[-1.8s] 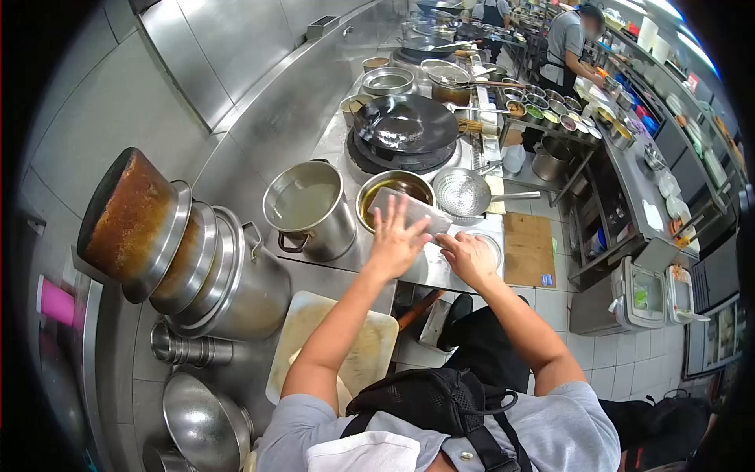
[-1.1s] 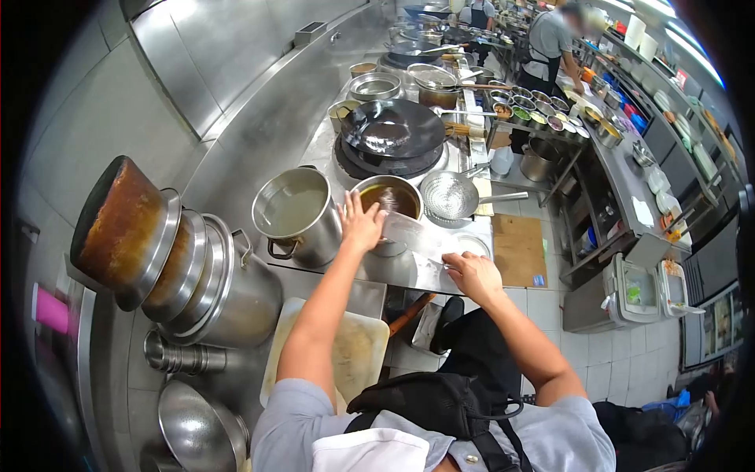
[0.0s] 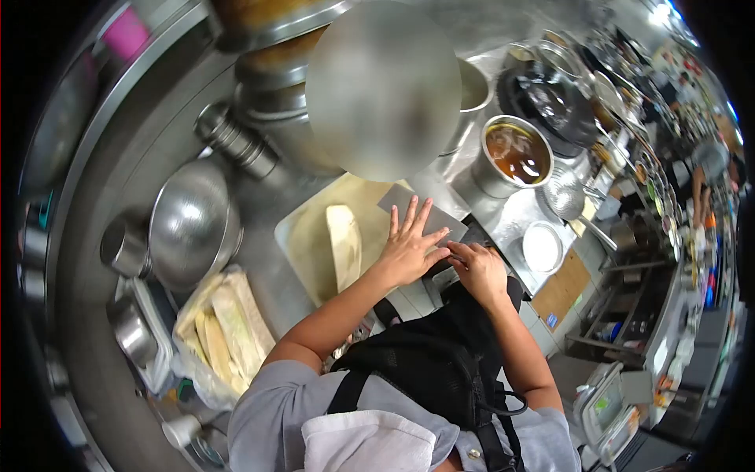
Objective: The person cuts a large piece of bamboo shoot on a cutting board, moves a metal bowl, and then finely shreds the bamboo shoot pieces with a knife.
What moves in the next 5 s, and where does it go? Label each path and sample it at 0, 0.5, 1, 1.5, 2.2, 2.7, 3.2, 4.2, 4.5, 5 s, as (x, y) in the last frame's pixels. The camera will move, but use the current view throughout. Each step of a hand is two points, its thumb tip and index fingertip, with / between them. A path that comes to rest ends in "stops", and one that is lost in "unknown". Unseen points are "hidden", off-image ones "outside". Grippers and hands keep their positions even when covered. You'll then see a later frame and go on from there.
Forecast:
steel cleaver: (429, 217) (397, 231) (388, 235) (395, 231) (404, 226) (405, 227) (384, 228) (409, 220) (411, 223) (414, 224)
large peeled bamboo shoot: (344, 245) (341, 251) (319, 255) (341, 246) (331, 257) (321, 265) (343, 251) (320, 261) (313, 264) (313, 264)
small bamboo shoot tip: hidden hidden hidden hidden hidden hidden hidden (390, 235) (396, 234) (350, 225)
left hand: (446, 254)/(446, 231) (364, 281)/(328, 245) (326, 260)/(324, 248) (344, 274)/(331, 265) (332, 221)/(323, 208) (319, 276)/(339, 260) (363, 249)/(344, 234) (368, 248)/(361, 221) (392, 239)/(394, 227) (349, 234)/(337, 225)
right hand: (452, 261)/(452, 245) (417, 266)/(418, 256) (408, 274)/(410, 261) (419, 262)/(423, 252) (422, 263)/(429, 256) (423, 263)/(429, 255) (411, 267)/(419, 264) (425, 261)/(430, 257) (428, 261)/(435, 261) (430, 259)/(437, 254)

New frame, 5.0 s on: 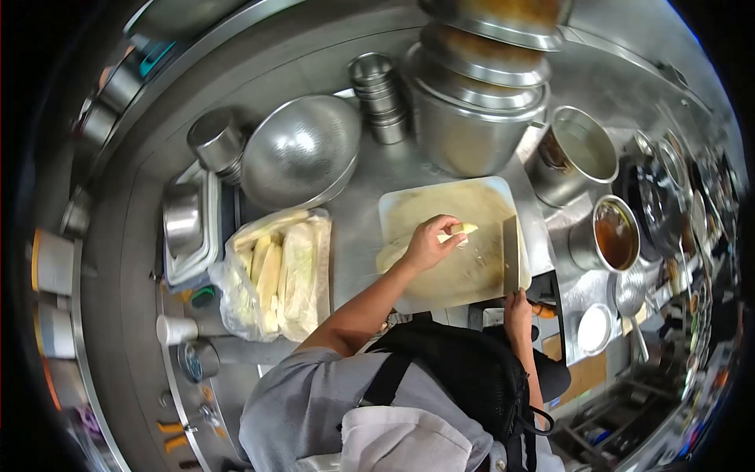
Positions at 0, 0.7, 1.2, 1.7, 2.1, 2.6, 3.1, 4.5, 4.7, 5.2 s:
steel cleaver: (511, 255) (512, 256) (511, 258) (512, 257) (515, 257) (515, 257) (514, 258) (553, 295) (553, 297) (556, 285)
small deep steel bowl: (215, 138) (215, 138) (215, 138) (215, 138) (217, 138) (216, 136) (216, 125) (557, 218) (563, 216) (549, 218)
small bamboo shoot tip: (464, 229) (407, 224) (435, 232) (444, 221) (444, 221) (444, 221) (444, 221) (444, 221) (444, 221) hidden
left hand: (463, 236)/(456, 223) (404, 229)/(393, 225) (425, 230)/(420, 220) (210, 181)/(211, 183) (206, 165)/(215, 167) (199, 167)/(201, 171) (206, 147)/(194, 157) (540, 233)/(543, 234) (546, 235)/(548, 232) (534, 235)/(541, 230)
right hand: (510, 292)/(515, 291) (514, 292)/(516, 292) (514, 292)/(517, 290) (515, 293)/(519, 291) (517, 295)/(521, 291) (518, 294)/(521, 289) (516, 294)/(521, 291) (534, 326)/(529, 331) (533, 330)/(526, 331) (534, 318)/(528, 319)

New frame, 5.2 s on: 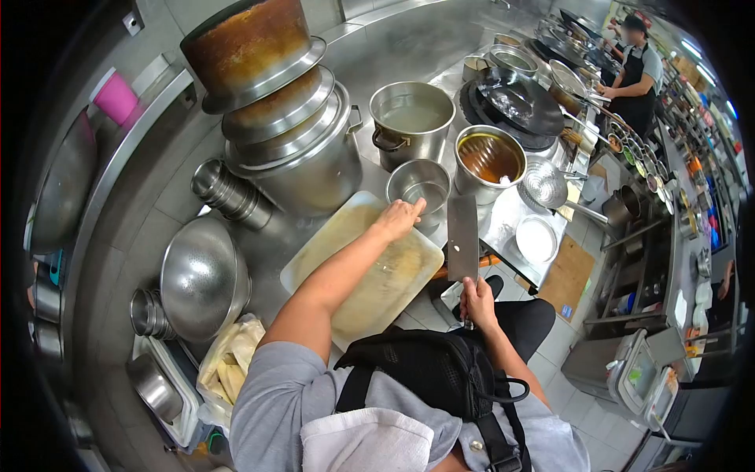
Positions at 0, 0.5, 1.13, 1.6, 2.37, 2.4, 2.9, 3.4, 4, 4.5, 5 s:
steel cleaver: (462, 238) (456, 215) (407, 262) (406, 262) (405, 263) (404, 263) (401, 265) (374, 301) (354, 299) (365, 284) (368, 308)
large peeled bamboo shoot: (336, 292) (336, 292) (336, 292) (336, 292) (316, 284) (318, 287) (336, 317) (336, 316) (337, 314) (341, 315) (345, 315)
small bamboo shoot tip: hidden hidden (329, 255) (419, 203) stops
left hand: (417, 215)/(419, 206) (405, 219)/(411, 207) (341, 261)/(331, 249) (348, 227)/(334, 207) (297, 279)/(324, 270) (296, 281)/(324, 272) (314, 301)/(349, 296) (315, 300)/(348, 294) (318, 301)/(352, 295) (317, 298)/(356, 299) (323, 294)/(358, 298)
right hand: (465, 278)/(462, 283) (469, 244)/(473, 244) (430, 289)/(433, 287) (428, 292)/(432, 290) (430, 291)/(433, 282) (429, 290)/(433, 280) (426, 296)/(420, 280) (424, 318)/(412, 302) (401, 314)/(389, 300) (410, 298)/(401, 288) (417, 323)/(405, 308)

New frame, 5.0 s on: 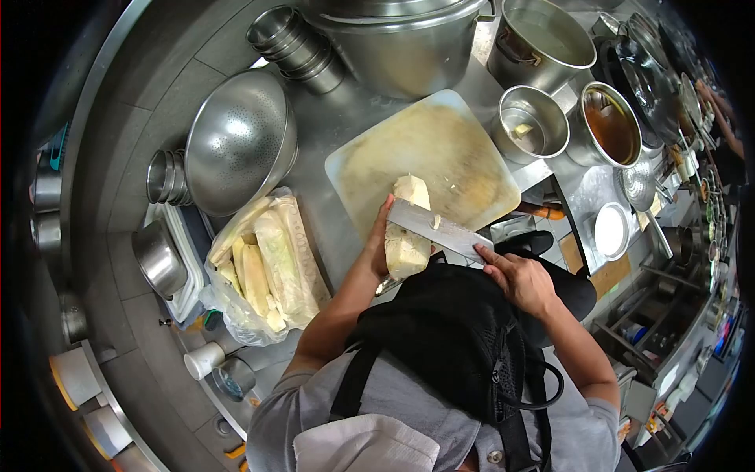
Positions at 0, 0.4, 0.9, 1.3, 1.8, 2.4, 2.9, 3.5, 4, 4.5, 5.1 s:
steel cleaver: (438, 230) (421, 187) (497, 169) (556, 176) (545, 186) (498, 205) (499, 210) (509, 189) (503, 199) (501, 196) (415, 144)
large peeled bamboo shoot: (408, 230) (409, 237) (423, 215) (423, 215) (423, 215) (424, 203) (421, 197) (453, 199) (435, 190) (430, 192) (425, 194)
left hand: (387, 193)/(424, 210) (391, 201)/(424, 216) (398, 166)/(390, 152) (543, 135)/(537, 129) (532, 128)/(533, 113) (413, 184)/(402, 161) (409, 208)/(408, 194) (408, 227)/(423, 190) (398, 200)/(386, 175) (406, 219)/(392, 195) (413, 223)/(394, 201)
right hand: (487, 271)/(480, 247) (461, 223)/(457, 203) (517, 225)/(523, 202) (554, 222)/(564, 202) (546, 242)/(557, 226) (517, 252)/(518, 243) (505, 259)/(509, 255) (506, 245)/(515, 232) (499, 256)/(501, 245) (500, 258)/(503, 253) (447, 223)/(452, 211)

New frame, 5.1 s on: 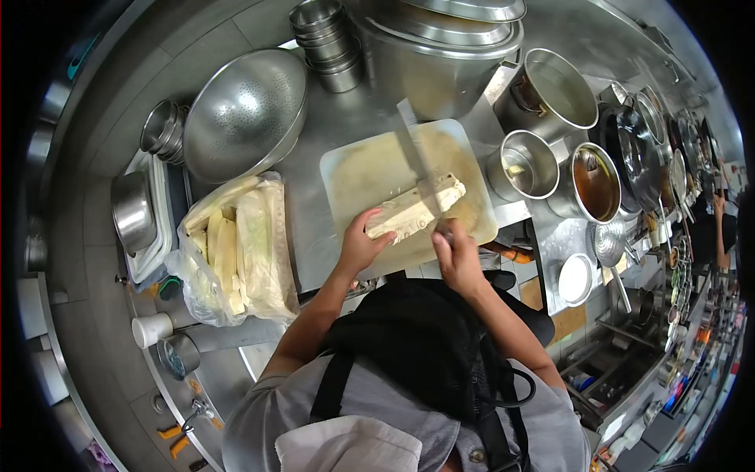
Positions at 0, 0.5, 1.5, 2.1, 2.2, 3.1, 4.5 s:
steel cleaver: (420, 159) (422, 206) (403, 195) (409, 211) (411, 216) (405, 209) (396, 217)
large peeled bamboo shoot: (413, 209) (386, 219) (392, 211) stops
left hand: (394, 235)/(380, 209) (379, 229)/(372, 192) (406, 241)/(390, 214) (406, 238)/(390, 217) (406, 237)/(390, 216) (389, 182)/(374, 168) (411, 163)/(411, 148)
right hand: (432, 237)/(438, 228) (439, 247)/(444, 252) (427, 253)/(434, 251) (432, 265)/(442, 265) (435, 272)/(446, 274) (428, 256)/(436, 255) (411, 253)/(423, 255)

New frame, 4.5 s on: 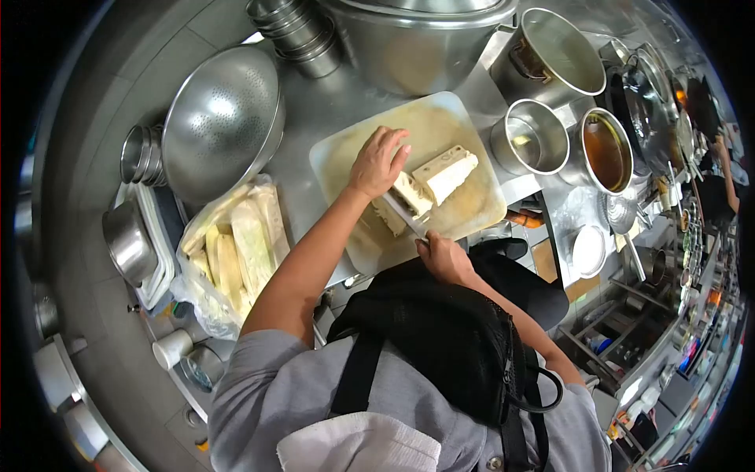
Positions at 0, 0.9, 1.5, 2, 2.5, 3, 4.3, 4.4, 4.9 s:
steel cleaver: (399, 209) (409, 187) (389, 195) (395, 184) (411, 212) (410, 213) (402, 221) (405, 223) (425, 189)
large peeled bamboo shoot: (389, 215) (390, 225) (395, 238) (397, 228) (397, 224) (395, 218) (401, 228) (395, 232) (378, 226)
left hand: (408, 149)/(406, 132) (384, 230)/(373, 217) (395, 236)/(384, 220) (395, 231)/(382, 213) (396, 230)/(384, 212) (390, 223)/(379, 206) (390, 226)/(379, 210) (385, 231)/(374, 216) (374, 234)/(361, 221)
right hand: (418, 244)/(431, 244) (438, 236)/(443, 231) (428, 257)/(435, 254) (425, 239)/(432, 240) (443, 260)/(447, 260) (448, 257)/(452, 257) (437, 260)/(442, 257) (444, 261)/(449, 259) (459, 231)/(462, 246)

